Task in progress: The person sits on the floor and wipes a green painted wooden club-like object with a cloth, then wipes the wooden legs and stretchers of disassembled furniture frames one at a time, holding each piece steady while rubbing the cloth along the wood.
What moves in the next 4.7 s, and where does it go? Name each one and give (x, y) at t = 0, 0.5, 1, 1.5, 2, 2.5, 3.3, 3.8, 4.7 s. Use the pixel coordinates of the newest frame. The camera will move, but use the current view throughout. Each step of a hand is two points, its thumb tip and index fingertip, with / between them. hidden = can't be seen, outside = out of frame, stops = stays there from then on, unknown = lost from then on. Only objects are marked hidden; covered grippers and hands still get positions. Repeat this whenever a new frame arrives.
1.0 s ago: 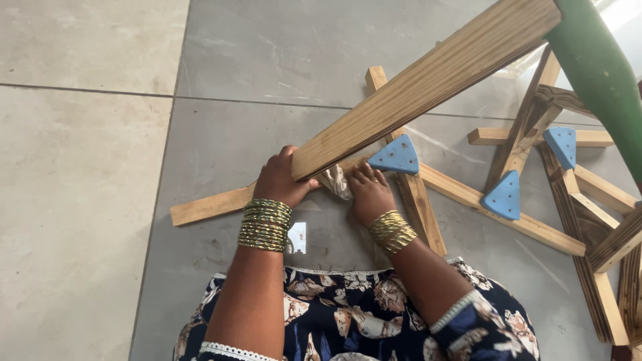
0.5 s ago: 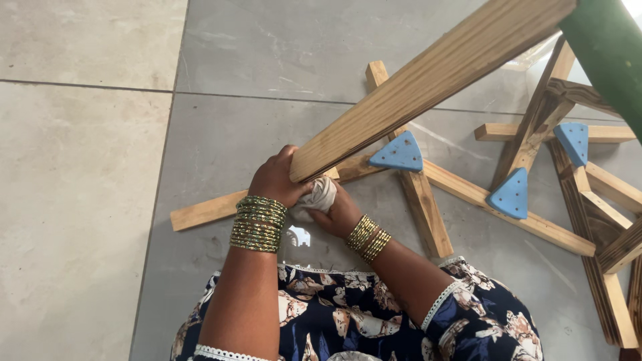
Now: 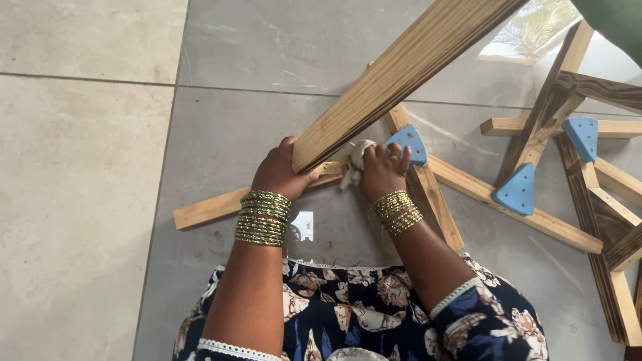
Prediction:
crumpled off-white cloth: (356, 160) (347, 158) (352, 149) (344, 173) hidden hidden hidden hidden hidden
right hand: (367, 168)/(370, 150) (348, 182)/(339, 171) (351, 166)/(352, 144) (338, 193)/(341, 173) (278, 231)/(274, 209) (288, 220)/(291, 214) (322, 201)/(318, 193) (314, 200)/(311, 189) (327, 197)/(324, 191)

